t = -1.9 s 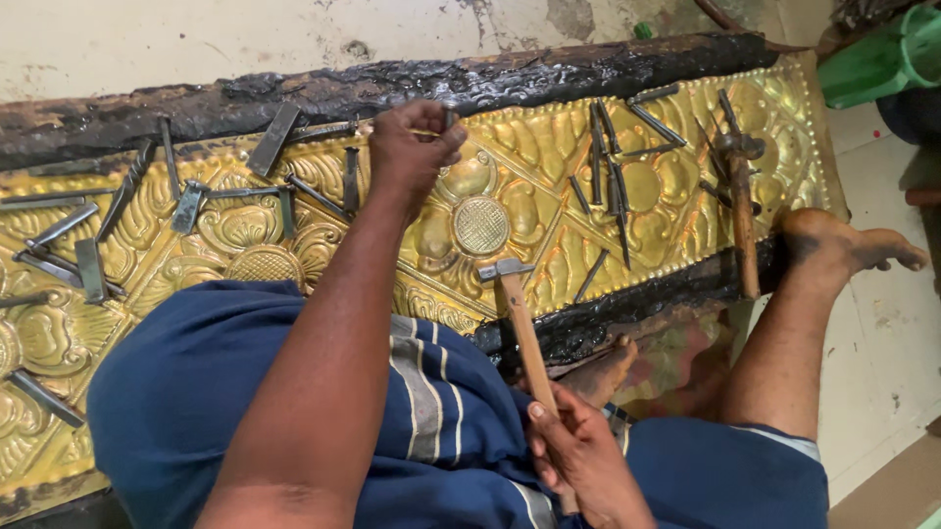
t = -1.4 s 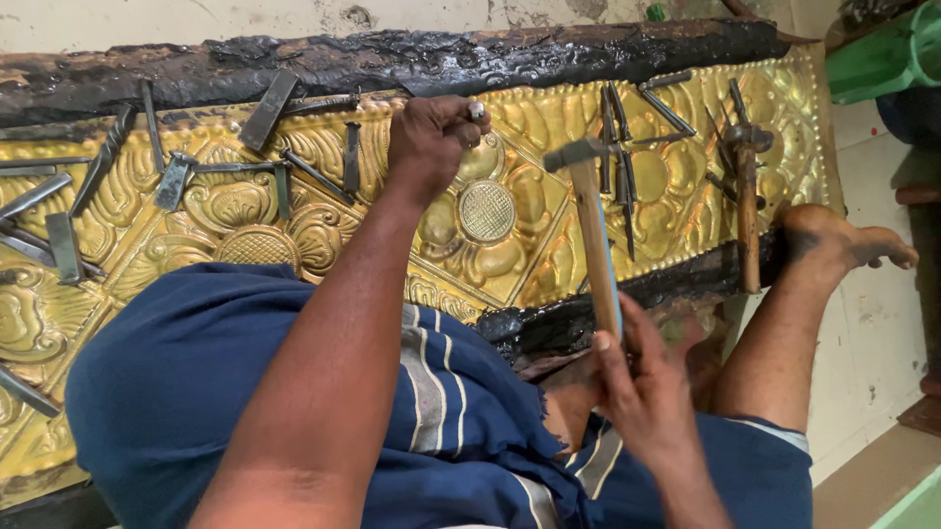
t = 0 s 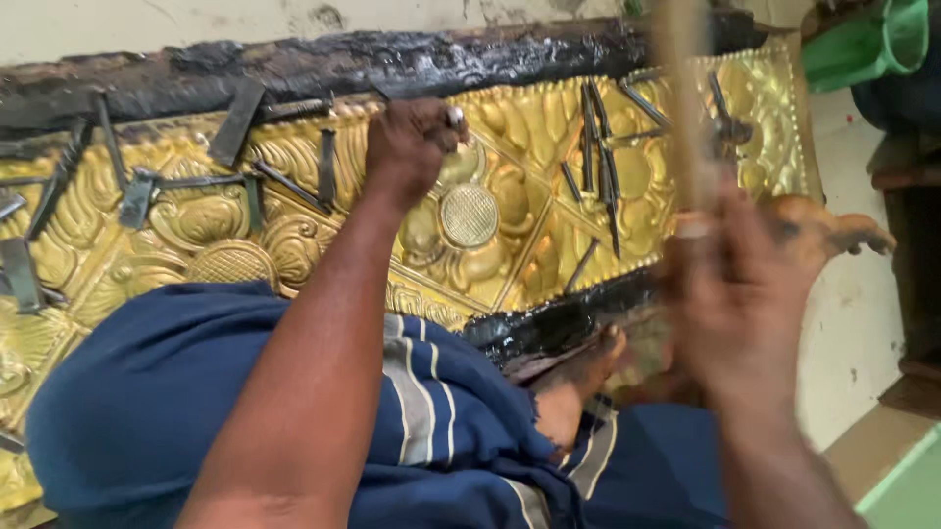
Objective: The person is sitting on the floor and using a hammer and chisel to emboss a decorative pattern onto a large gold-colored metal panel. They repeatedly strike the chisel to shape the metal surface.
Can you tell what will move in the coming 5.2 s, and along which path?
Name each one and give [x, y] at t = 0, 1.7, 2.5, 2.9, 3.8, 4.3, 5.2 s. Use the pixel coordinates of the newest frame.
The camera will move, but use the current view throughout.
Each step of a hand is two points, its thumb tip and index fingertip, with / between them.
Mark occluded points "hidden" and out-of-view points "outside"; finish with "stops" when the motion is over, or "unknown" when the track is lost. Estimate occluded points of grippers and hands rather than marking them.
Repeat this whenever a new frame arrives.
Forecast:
wooden-handled hammer with blue stripe: [688, 118] [531, 166] [649, 219] [557, 331] [562, 323] stops
small steel chisel with bright tip: [454, 125] [453, 118] [424, 104] [419, 95] [432, 141] [432, 141] [367, 143]
left hand: [443, 128]/[459, 135] [444, 127]/[462, 130] [436, 115]/[446, 106] [430, 113]/[423, 114] [248, 113]/[230, 78] [357, 102]/[345, 118] [266, 151]/[263, 130]
right hand: [685, 223]/[694, 191] [593, 285]/[597, 260] [647, 320]/[637, 302] [571, 392]/[550, 378] [577, 379]/[555, 372] stops

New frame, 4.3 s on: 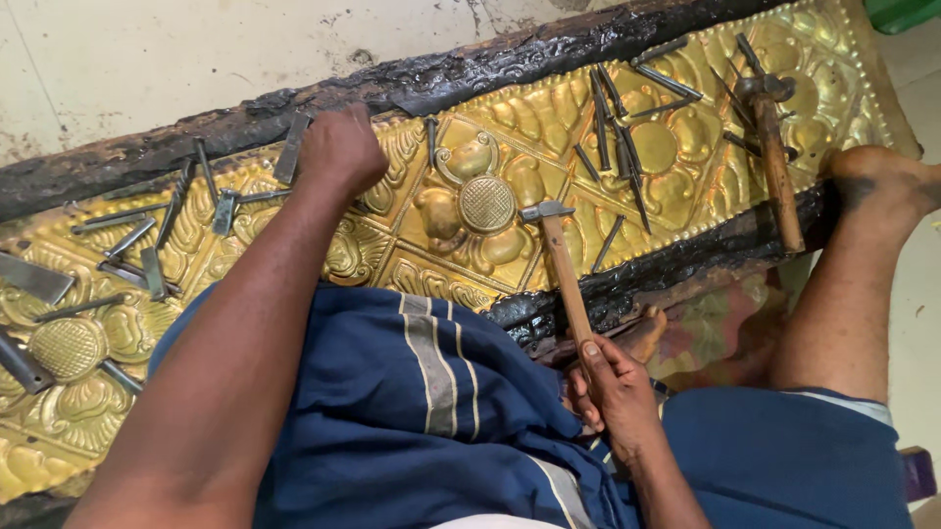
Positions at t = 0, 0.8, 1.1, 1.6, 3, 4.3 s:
wooden-handled hammer with blue stripe: [569, 287] [567, 286] [567, 284] [565, 286] hidden [610, 45]
small steel chisel with bright tip: [431, 141] [365, 145] [339, 146] [424, 117] [450, 126] [444, 124]
left hand: [363, 118]/[359, 134] [290, 164]/[288, 149] [346, 132]/[346, 122] [436, 129]/[436, 114] [455, 128]/[460, 126] [446, 134]/[454, 139]
right hand: [590, 346]/[570, 340] [588, 341]/[567, 338] [586, 339]/[565, 334] [580, 333]/[560, 327] [567, 177]/[554, 115] [633, 128]/[631, 124]

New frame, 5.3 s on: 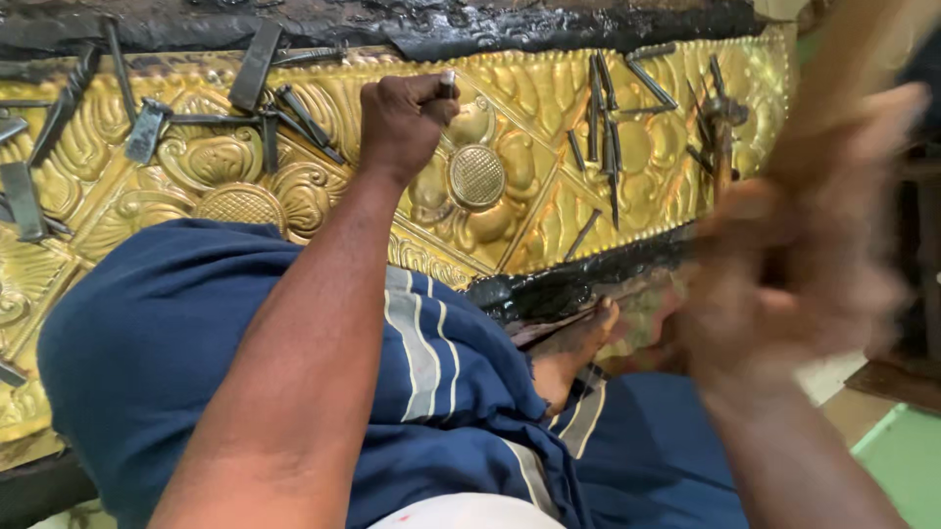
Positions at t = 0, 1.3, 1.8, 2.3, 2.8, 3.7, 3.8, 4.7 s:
wooden-handled hammer with blue stripe: [838, 81] [603, 149] [832, 146] [787, 154] [539, 162] [600, 212] [603, 208] [543, 179]
small steel chisel with bright tip: [447, 88] [443, 73] [448, 81] [444, 89] [451, 102] [448, 91] [447, 90] [451, 108]
right hand: [705, 204]/[728, 148] [601, 257]/[630, 192] [637, 224]/[667, 159] [626, 227]/[633, 196] [574, 246]/[582, 191] [569, 295]/[577, 268] [571, 290]/[580, 265] [541, 252]/[554, 239]

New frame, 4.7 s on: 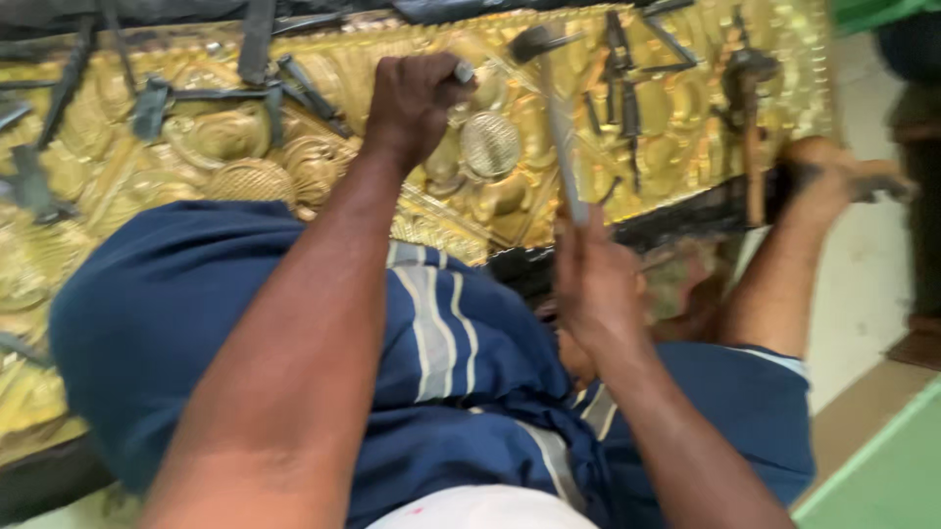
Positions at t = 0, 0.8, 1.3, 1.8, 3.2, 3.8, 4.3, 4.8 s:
wooden-handled hammer with blue stripe: [563, 147] [613, 154] [526, 167] [659, 149] [733, 190] [550, 171] [618, 188] [562, 180]
small steel chisel with bright tip: [462, 76] [458, 68] [464, 90] [467, 70] [476, 101] [477, 99] [485, 97] [485, 104]
left hand: [459, 65]/[470, 68] [438, 56]/[437, 47] [457, 65]/[474, 78] [452, 63]/[474, 72] [464, 90]/[474, 91] [478, 96]/[483, 89] [469, 88]/[481, 90] [460, 90]/[480, 96]
right hand: [563, 226]/[577, 211] [590, 241]/[592, 237] [539, 236]/[547, 228] [614, 251]/[606, 234] [621, 273]/[617, 269] [561, 242]/[567, 246] [586, 252]/[594, 249] [564, 244]/[572, 233]

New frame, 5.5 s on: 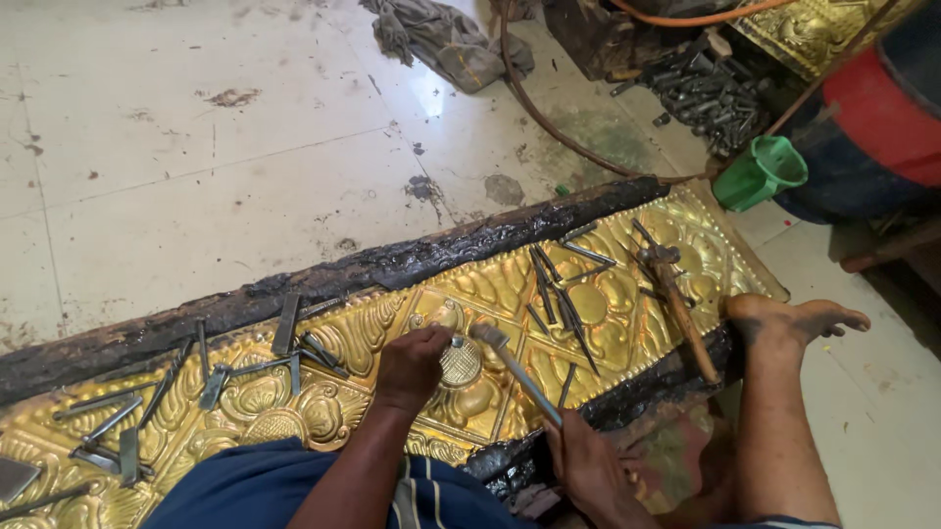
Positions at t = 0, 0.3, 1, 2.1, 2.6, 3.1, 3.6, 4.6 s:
wooden-handled hammer with blue stripe: [528, 385] [540, 363] [515, 359] [527, 274] [475, 310] [502, 328] [618, 220] [479, 307]
small steel chisel with bright tip: [454, 344] [451, 332] [393, 287] [424, 294] [432, 297] [434, 297] [430, 298] [423, 303]
left hand: [436, 336]/[449, 334] [432, 327]/[445, 324] [408, 295]/[400, 282] [422, 303]/[434, 297] [428, 301]/[438, 303] [431, 297]/[435, 302] [429, 303]/[434, 304] [431, 308]/[428, 296]
right hand: [548, 434]/[555, 424] [553, 417]/[561, 418] [519, 417]/[518, 393] [562, 361]/[566, 294] [530, 367]/[512, 309] [534, 368]/[543, 309] [560, 360]/[558, 293] [529, 373]/[508, 323]

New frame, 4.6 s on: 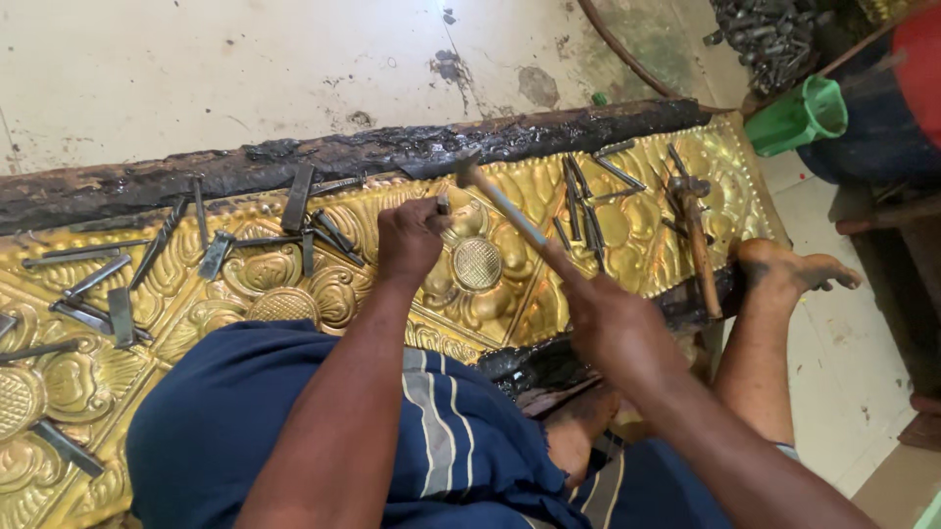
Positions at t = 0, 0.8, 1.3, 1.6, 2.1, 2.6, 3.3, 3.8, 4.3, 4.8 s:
wooden-handled hammer with blue stripe: [522, 223] [609, 243] [642, 182] [835, 196] [819, 203] [803, 210] [640, 199] [724, 231] [600, 293] [586, 287]
small steel chisel with bright tip: [441, 209] [460, 189] [461, 193] [463, 196] [469, 199] [472, 203] [476, 198] [489, 203] [477, 176] [481, 196]
left hand: [450, 215]/[448, 202] [468, 202]/[466, 200] [469, 203]/[469, 201] [469, 208]/[470, 201] [473, 210]/[474, 208] [475, 212]/[475, 211] [475, 204]/[476, 205] [480, 210]/[487, 211] [482, 181]/[479, 191] [468, 198]/[479, 203]
right hand: [564, 300]/[552, 245] [620, 333]/[634, 283] [661, 279]/[679, 221] [725, 240]/[709, 240] [704, 249]/[721, 206] [721, 251]/[707, 247] [652, 287]/[654, 271] [656, 316]/[683, 274] [585, 365]/[605, 328] [592, 360]/[605, 322]

